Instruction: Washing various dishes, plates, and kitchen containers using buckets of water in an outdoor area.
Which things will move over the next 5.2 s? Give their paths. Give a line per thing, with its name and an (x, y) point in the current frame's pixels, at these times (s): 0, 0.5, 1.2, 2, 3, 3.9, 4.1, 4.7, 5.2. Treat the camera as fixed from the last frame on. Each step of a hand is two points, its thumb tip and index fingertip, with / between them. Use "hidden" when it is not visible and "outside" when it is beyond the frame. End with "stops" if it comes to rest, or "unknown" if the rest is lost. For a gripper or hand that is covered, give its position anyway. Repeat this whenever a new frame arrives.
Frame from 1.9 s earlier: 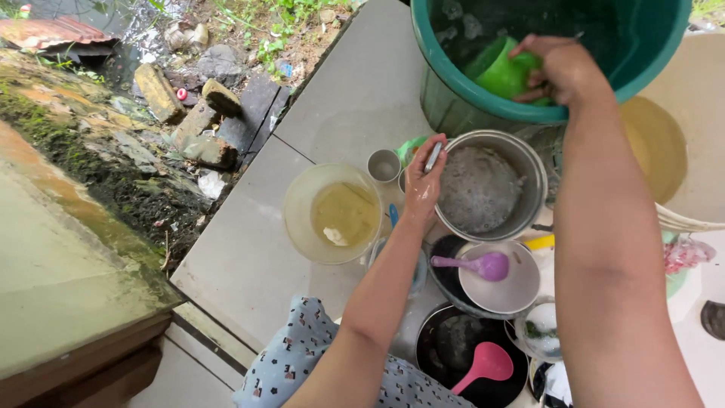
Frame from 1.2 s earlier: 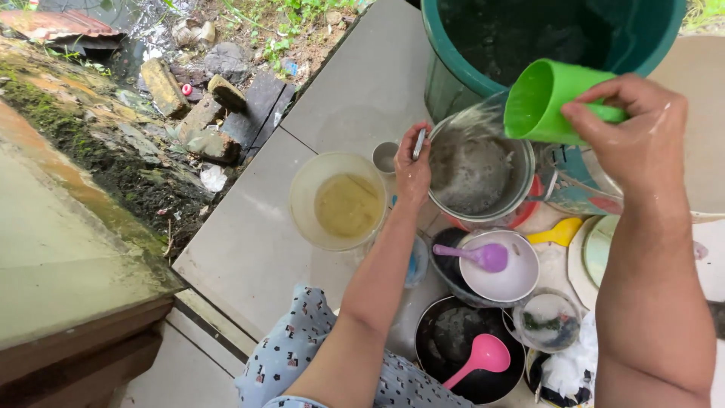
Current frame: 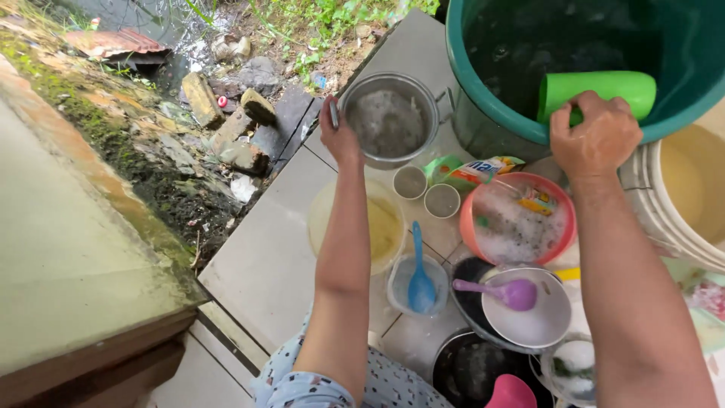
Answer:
green plastic mug: (596, 95) (596, 81) (540, 92) outside outside outside (680, 363) (644, 370) (644, 370)
pink plastic ladle: (511, 393) (511, 393) (511, 393) (511, 393) (508, 395) (569, 316) (578, 298) (592, 309) (584, 311)
dark green scouring pad: (572, 369) (572, 369) (572, 369) (572, 369) (572, 369) (572, 369) (572, 369) (584, 363) (595, 357)
left hand: (341, 111)/(331, 95) (359, 108)/(347, 92) (403, 133)/(390, 120) (572, 249)/(590, 265) outside (524, 300)/(515, 300) (541, 297)/(537, 283) (558, 314)/(562, 297) (560, 314)/(559, 312)
right hand: (572, 116)/(574, 111) (559, 118)/(565, 120) (520, 91)/(524, 101) (691, 341)/(669, 360) (660, 403)/outside (680, 338)/(675, 346) (631, 316)/(621, 316) (521, 321)/(541, 318) (607, 356)/(617, 341)

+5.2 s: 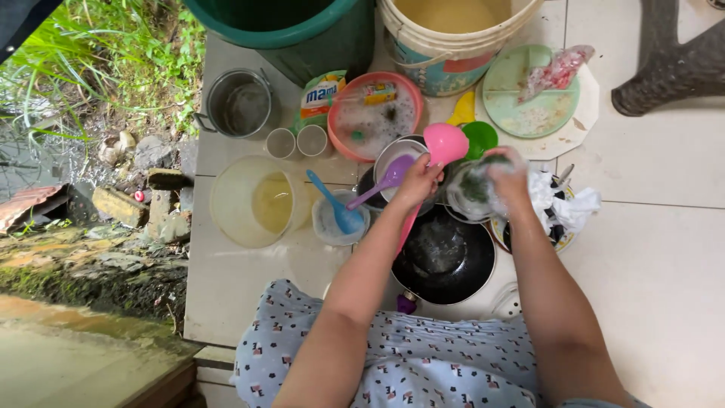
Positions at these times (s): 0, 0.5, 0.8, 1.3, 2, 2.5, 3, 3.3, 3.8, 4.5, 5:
pink plastic ladle: (443, 147) (401, 252) (407, 256) (406, 258) (413, 151) (437, 138) (450, 145) (446, 149) (354, 154) (396, 154) (346, 149)
dark green scouring pad: (485, 176) (433, 168) (445, 147) (435, 153) (468, 149) (414, 163) (466, 143) (458, 157) (432, 182) (428, 164) (445, 212)
left hand: (443, 164)/(444, 163) (442, 195)/(449, 180) (456, 186)/(462, 173) (455, 196)/(461, 187) (418, 162)/(420, 167) (431, 176)/(432, 177) (443, 167)/(440, 162) (444, 175)/(437, 159) (351, 147)/(348, 129) (397, 157)/(395, 141) (387, 147)/(386, 145)
right hand: (488, 169)/(487, 153) (431, 182)/(437, 171) (453, 150)/(451, 141) (430, 157)/(434, 156) (487, 141)/(482, 119) (426, 172)/(419, 165) (451, 135)/(472, 115) (449, 134)/(448, 130) (430, 195)/(425, 179) (421, 182)/(421, 164) (442, 223)/(436, 214)

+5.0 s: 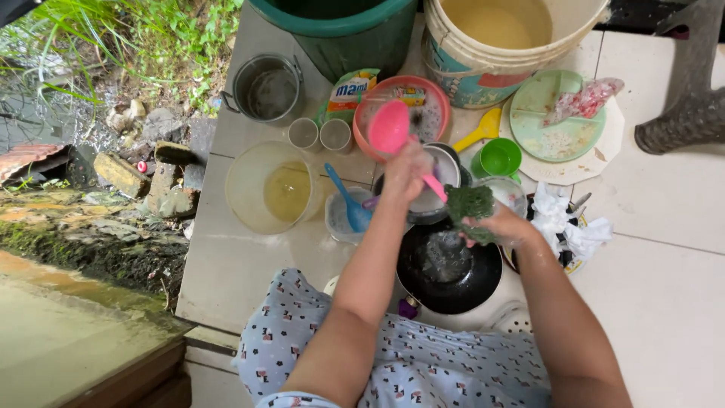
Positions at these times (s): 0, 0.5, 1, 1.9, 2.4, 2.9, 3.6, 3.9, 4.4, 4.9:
pink plastic ladle: (393, 131) (456, 149) (471, 161) (477, 170) (427, 169) stops
dark green scouring pad: (471, 210) (530, 156) (489, 146) (492, 140) (478, 208) (484, 207) (492, 206) stops
pink plastic basin: (402, 117) (402, 117) (402, 117) (402, 117) (402, 117) (398, 118) (393, 106) (414, 111) (550, 136) (659, 124)
left hand: (418, 141)/(417, 139) (432, 143)/(447, 153) (473, 180)/(479, 179) (465, 191)/(464, 186) (420, 186)/(408, 179) (373, 140)/(370, 144) (355, 143)/(350, 131) (360, 141)/(361, 128) (465, 138)/(476, 128) (488, 64)/(493, 39)
right hand: (465, 222)/(458, 213) (558, 147)/(529, 134) (498, 138)/(498, 140) (498, 129)/(488, 133) (477, 198)/(481, 202) (471, 216)/(474, 215) (468, 213)/(470, 211) (492, 145)/(494, 137) (581, 164)/(574, 150) (663, 170)/(666, 163)

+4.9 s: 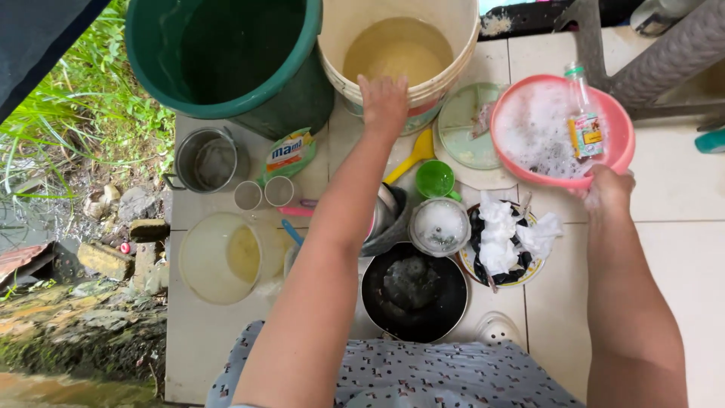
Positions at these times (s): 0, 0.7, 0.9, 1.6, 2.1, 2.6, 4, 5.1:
pink plastic basin: (562, 130) (558, 130) (553, 128) (527, 132) (527, 122) (522, 121) (521, 116) (601, 199)
left hand: (401, 100)/(398, 77) (412, 116)/(389, 103) stops
right hand: (593, 164)/(596, 155) (592, 157)/(605, 150) (590, 154)/(602, 145) (565, 143)/(578, 130) (566, 129)/(584, 112) (562, 122)/(575, 107) (565, 107)/(581, 93) (617, 203)/(636, 196)

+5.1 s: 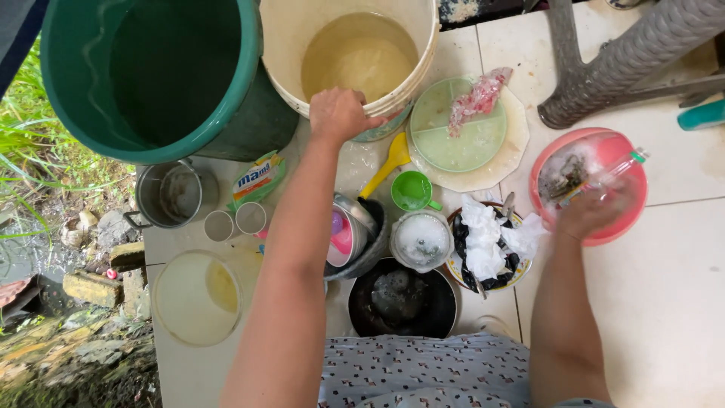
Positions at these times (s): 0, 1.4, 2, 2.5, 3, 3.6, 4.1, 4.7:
dark green scouring pad: (423, 248) (423, 248) (423, 248) (423, 248) (423, 248) (429, 240) (358, 174) (359, 222)
light green divided plate: (458, 125) (517, 134) (576, 165) (592, 186) (373, 183) (338, 193) (385, 199) (378, 223)
red and clear plastic wrapper: (479, 99) (537, 101) (562, 122) (582, 138) stops
left hand: (383, 123)/(358, 111) (388, 123)/(365, 110) (385, 124)/(359, 110) (399, 125)/(370, 84) (317, 199)/(314, 191) (286, 215)/(296, 200) (327, 209)/(328, 200) (326, 220)/(327, 206)
right hand: (605, 185)/(625, 176) (528, 185)/(535, 154) (555, 203)/(549, 194) (544, 207)/(525, 196) (434, 210)/(424, 208) (419, 223)/(408, 215) (359, 174)/(379, 153) (361, 225)/(351, 211)

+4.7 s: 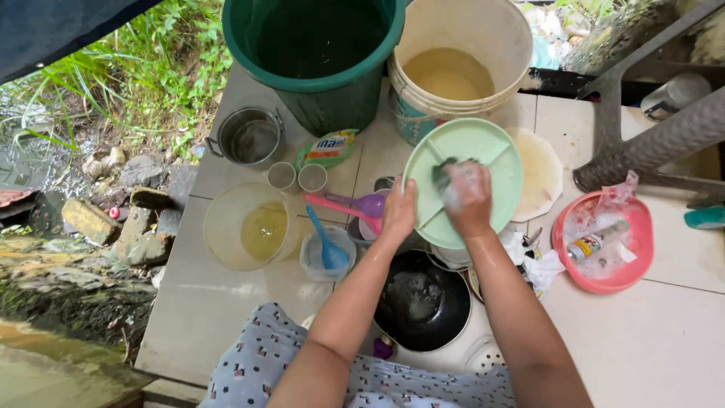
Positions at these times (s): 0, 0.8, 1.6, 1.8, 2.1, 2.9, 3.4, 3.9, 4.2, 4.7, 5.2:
dark green scouring pad: (450, 176) (437, 201) (442, 197) (438, 210) (489, 174) (476, 158) (466, 193) (466, 200) (498, 196) (557, 187) (461, 178)
light green divided plate: (463, 182) (472, 190) (449, 157) (446, 163) (457, 166) (488, 202) (461, 170) (450, 168) (455, 175) (459, 165) (494, 186)
left hand: (409, 177)/(406, 172) (414, 185)/(414, 182) (396, 170)/(397, 166) (390, 167)/(389, 165) (400, 170)/(401, 166) (435, 188)/(432, 187) (402, 167)/(403, 170) (397, 170)/(396, 169) (418, 180)/(402, 172) (418, 194)/(421, 170) (458, 218)/(462, 194)
right hand: (447, 182)/(446, 166) (423, 224)/(421, 210) (434, 212)/(427, 202) (432, 231)/(423, 221) (473, 195)/(474, 172) (482, 165)/(485, 142) (477, 203)/(477, 187) (457, 226)/(453, 201) (464, 208)/(477, 188) (579, 177)/(575, 170) (457, 174)/(464, 172)

